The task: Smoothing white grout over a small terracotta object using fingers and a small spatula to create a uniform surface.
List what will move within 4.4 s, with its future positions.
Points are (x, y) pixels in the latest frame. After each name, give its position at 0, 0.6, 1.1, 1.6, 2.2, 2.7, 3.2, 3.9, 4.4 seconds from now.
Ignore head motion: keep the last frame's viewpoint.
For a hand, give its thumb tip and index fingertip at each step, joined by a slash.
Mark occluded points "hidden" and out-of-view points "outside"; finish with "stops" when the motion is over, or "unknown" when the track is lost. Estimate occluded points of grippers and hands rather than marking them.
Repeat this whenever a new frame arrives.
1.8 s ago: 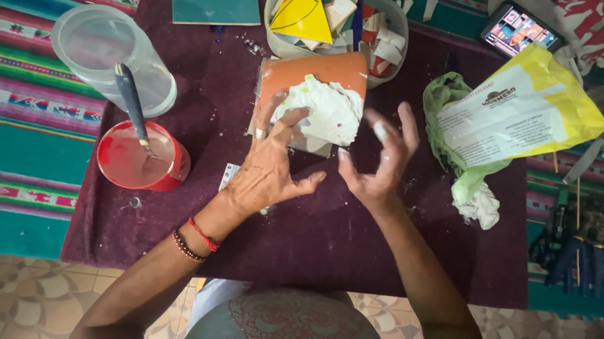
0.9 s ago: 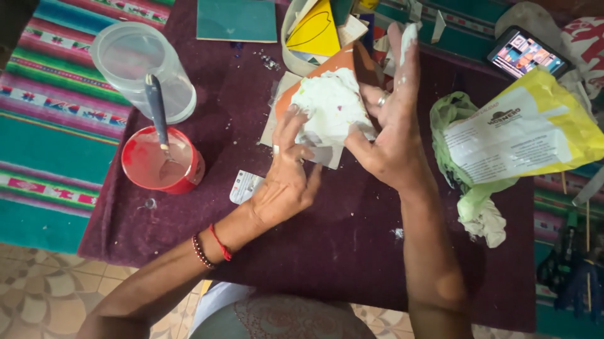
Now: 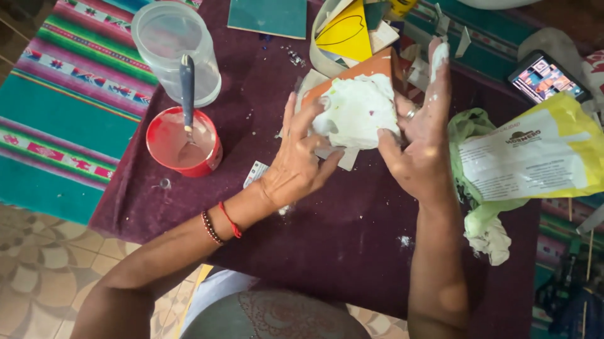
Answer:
terracotta pot coated with white grout: (353, 100) (365, 107) (361, 101) (363, 98) (361, 101) (363, 99) (364, 105) (366, 109) (367, 110)
left hand: (341, 147)/(324, 142) (348, 91)/(362, 85) (352, 76)/(346, 47) (350, 77)/(339, 56) (346, 81)/(342, 68) (346, 88)/(340, 74) (343, 93)/(335, 79) (348, 96)/(337, 80) (344, 92)/(337, 81)
right hand: (382, 124)/(443, 62) (382, 130)/(450, 50) (393, 107)/(445, 28) (395, 120)/(397, 78) (378, 92)/(382, 96) (396, 118)/(382, 86) (418, 111)/(398, 111) (412, 107)/(385, 111) (382, 152)/(399, 102)

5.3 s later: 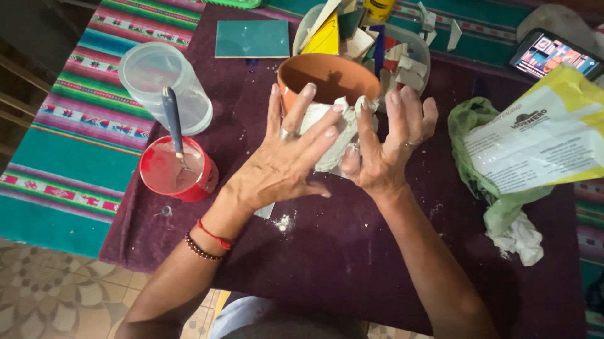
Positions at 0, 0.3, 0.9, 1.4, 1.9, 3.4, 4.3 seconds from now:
terracotta pot coated with white grout: (328, 111) (327, 112) (320, 107) (326, 108) (322, 108) (316, 108) (325, 108)
left hand: (329, 198)/(336, 129) (300, 141)/(344, 130) (310, 173)/(318, 103) (314, 169)/(333, 111) (309, 164)/(317, 119) (315, 167)/(305, 109) (319, 172)/(298, 103)
right hand: (351, 149)/(359, 104) (349, 150)/(356, 104) (375, 104)/(339, 73) (351, 94)/(350, 93) (344, 98)/(339, 91) (373, 123)/(355, 86) (377, 114)/(366, 84)

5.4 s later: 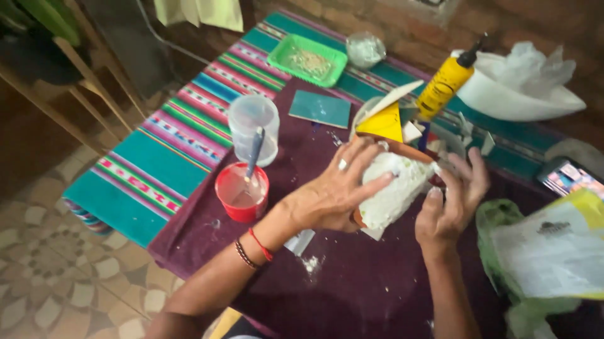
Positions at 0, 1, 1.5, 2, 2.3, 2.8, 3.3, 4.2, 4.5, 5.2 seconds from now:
left hand: (359, 222)/(395, 179) (366, 235)/(373, 160) (365, 231)/(366, 157) (365, 237)/(367, 156) (367, 232)/(368, 155) (367, 232)/(367, 155) (365, 235)/(365, 155) (365, 235)/(367, 156) (366, 238)/(367, 154) (363, 234)/(368, 152)
right hand: (436, 187)/(438, 170) (377, 228)/(370, 201) (370, 238)/(366, 212) (382, 215)/(380, 184) (370, 231)/(367, 209) (381, 226)/(374, 194) (382, 238)/(377, 208) (380, 219)/(373, 185) (396, 208)/(400, 166) (405, 204)/(410, 163)

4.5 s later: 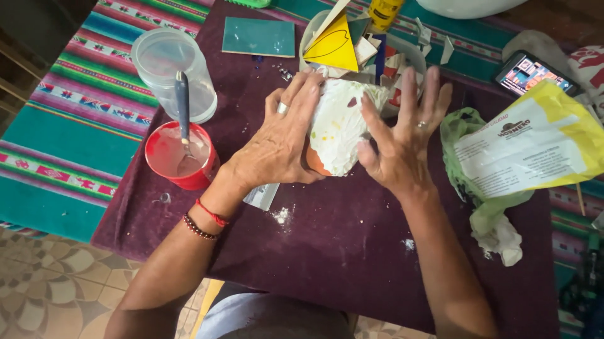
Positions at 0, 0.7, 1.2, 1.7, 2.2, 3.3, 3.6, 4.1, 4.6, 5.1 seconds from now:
right hand: (357, 142)/(356, 94) (366, 137)/(367, 88) (363, 164)/(356, 126) (354, 161)/(347, 124) (351, 128)/(347, 80) (326, 147)/(319, 110) (343, 167)/(335, 133) (326, 188)/(315, 156) (355, 155)/(351, 111) (342, 188)/(323, 155)

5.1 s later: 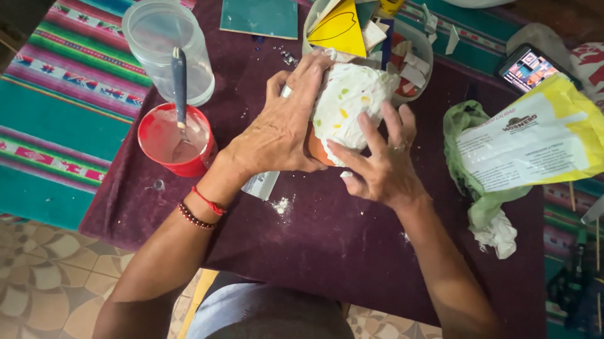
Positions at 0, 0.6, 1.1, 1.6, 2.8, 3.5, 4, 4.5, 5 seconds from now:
right hand: (348, 180)/(328, 146) (365, 167)/(363, 129) (351, 163)/(332, 123) (355, 191)/(343, 150) (351, 176)/(335, 135) (351, 188)/(332, 154) (358, 146)/(353, 107) (336, 156)/(322, 116) (350, 160)/(342, 126)

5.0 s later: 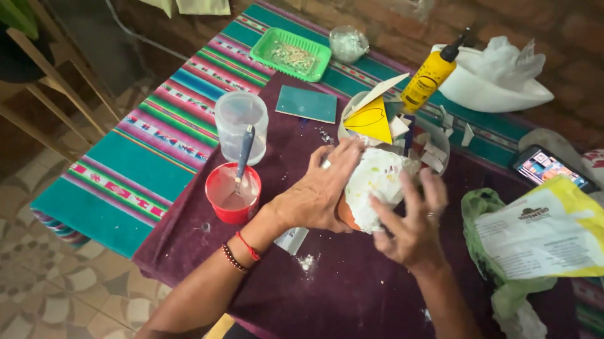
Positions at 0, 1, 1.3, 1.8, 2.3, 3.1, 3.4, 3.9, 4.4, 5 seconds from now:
terracotta pot coated with white grout: (374, 188) (372, 188) (372, 187) (367, 184) (367, 184) (364, 182) stops
left hand: (351, 235)/(359, 149) (349, 234)/(359, 148) (343, 230)/(360, 148) (339, 226)/(358, 146) (340, 224)/(352, 146) (339, 223)/(356, 152) (335, 221)/(352, 149) (338, 217)/(346, 148) stops
right hand: (376, 227)/(370, 198) (379, 201)/(372, 165) (381, 215)/(386, 172) (386, 194)/(390, 152) (384, 213)/(383, 171) (384, 204)/(398, 164) (378, 230)/(390, 193) (381, 217)/(394, 182) (353, 257)/(346, 215) (380, 222)/(385, 169)

